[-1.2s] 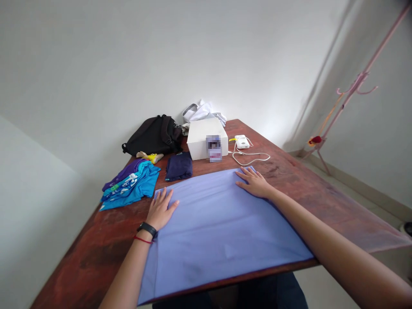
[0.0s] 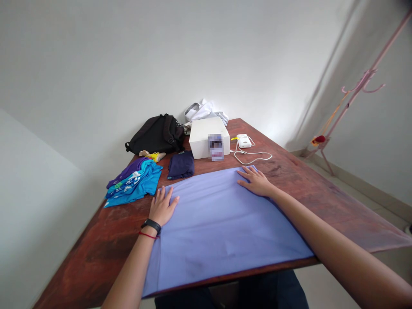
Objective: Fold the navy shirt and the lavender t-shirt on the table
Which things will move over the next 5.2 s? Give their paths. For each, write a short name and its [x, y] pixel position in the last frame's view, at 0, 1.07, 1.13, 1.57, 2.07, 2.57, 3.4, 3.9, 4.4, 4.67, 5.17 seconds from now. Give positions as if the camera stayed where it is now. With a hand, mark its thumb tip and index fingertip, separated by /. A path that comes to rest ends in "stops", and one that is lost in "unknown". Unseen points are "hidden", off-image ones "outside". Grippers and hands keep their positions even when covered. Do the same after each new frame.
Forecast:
lavender t-shirt: [218, 224] [218, 224] [218, 224] [218, 224] [218, 224] [218, 224] [213, 236] [210, 287] outside [218, 245] [216, 224]
left hand: [176, 198]/[171, 188] [169, 254]/[168, 230] [164, 266]/[162, 239] [159, 294]/[163, 269] [160, 302]/[162, 271] [151, 292]/[163, 273] outside/[156, 299] outside [74, 261]/[93, 238] [153, 198]/[158, 198] [165, 188]/[166, 188]

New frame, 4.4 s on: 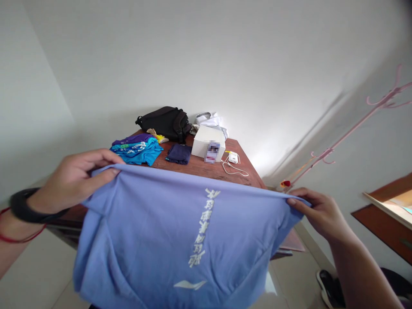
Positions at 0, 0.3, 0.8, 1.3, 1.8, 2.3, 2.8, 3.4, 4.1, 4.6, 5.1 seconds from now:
lavender t-shirt: [187, 236] [192, 212] [191, 205] [190, 203] [190, 203] [191, 205] [191, 202] stops
left hand: [126, 165]/[127, 163] [158, 163]/[158, 166] [163, 163]/[163, 164] [155, 171]/[153, 164] [140, 204]/[137, 197] [141, 207]/[135, 196] [141, 208]/[139, 201] [155, 166]/[155, 165] [159, 165]/[157, 166] [158, 165]/[156, 166] [155, 164]/[156, 163]
right hand: [286, 200]/[286, 200] [239, 177]/[240, 180] [226, 175]/[229, 178] unknown

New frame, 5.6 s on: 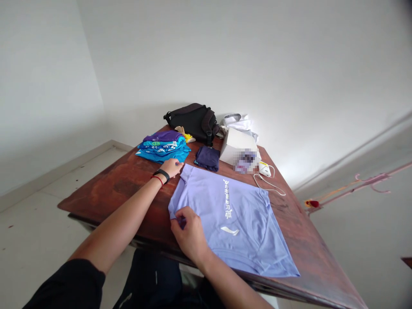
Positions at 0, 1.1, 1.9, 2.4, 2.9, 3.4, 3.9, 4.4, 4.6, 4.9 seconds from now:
lavender t-shirt: [228, 217] [246, 225] [262, 237] [260, 234] [263, 234] [260, 234] stops
left hand: [185, 165]/[182, 170] [209, 157]/[205, 163] [274, 195]/[267, 195] [267, 195]/[265, 191] [269, 190]/[266, 189] [264, 189]/[261, 189] [272, 191]/[271, 188] [276, 218]/[277, 209] [274, 214]/[274, 198] [266, 213]/[266, 192]
right hand: [176, 221]/[174, 222] [211, 223]/[210, 227] [315, 268]/[305, 271] [303, 265]/[295, 271] [306, 263]/[296, 270] [299, 262]/[299, 272] [313, 263]/[311, 271] [269, 261]/[268, 235] [269, 267]/[266, 239] [281, 245]/[270, 231]

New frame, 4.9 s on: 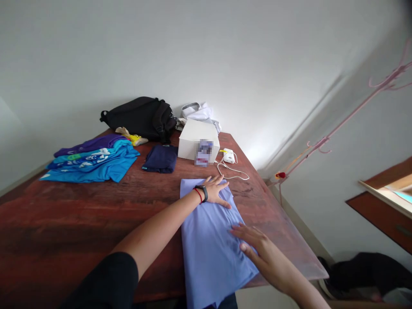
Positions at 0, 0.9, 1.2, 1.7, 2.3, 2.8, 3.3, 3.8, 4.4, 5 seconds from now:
lavender t-shirt: [212, 239] [212, 239] [212, 239] [215, 234] [213, 233] [206, 224] stops
left hand: [229, 207]/[228, 183] [217, 187]/[214, 177] [204, 183]/[201, 176] [191, 188]/[187, 182] [186, 184]/[178, 180] [184, 171]/[184, 171] [214, 194]/[214, 181] [202, 202]/[205, 186] [196, 196]/[197, 184] [206, 208]/[205, 190]
right hand: [238, 247]/[228, 232] [215, 183]/[213, 176] [217, 184]/[215, 178] [217, 187]/[214, 185] [215, 190]/[213, 185] [209, 194]/[208, 183] [213, 188]/[208, 183] [209, 190]/[210, 179] [209, 188]/[207, 178] [205, 193]/[202, 182]

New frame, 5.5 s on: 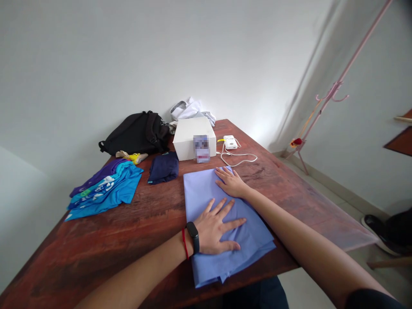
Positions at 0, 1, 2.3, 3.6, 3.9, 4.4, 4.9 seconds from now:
left hand: [242, 249]/[246, 219] [202, 190]/[195, 177] [230, 230]/[231, 205] [208, 194]/[206, 181] [208, 195]/[206, 182] [209, 196]/[207, 182] [241, 265]/[246, 244]
right hand: [216, 181]/[215, 171] [221, 177]/[223, 169] [222, 177]/[220, 169] [211, 197]/[208, 183] stops

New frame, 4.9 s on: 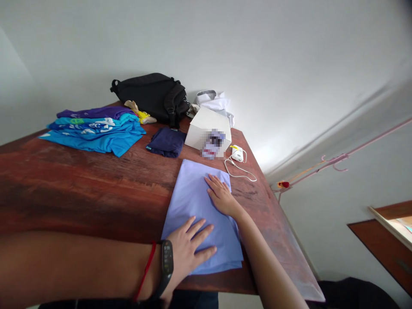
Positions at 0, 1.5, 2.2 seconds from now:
lavender t-shirt: [203, 215] [205, 208] [201, 198]
left hand: [204, 268]/[217, 251] [187, 239]/[191, 236] [189, 224]/[191, 220]

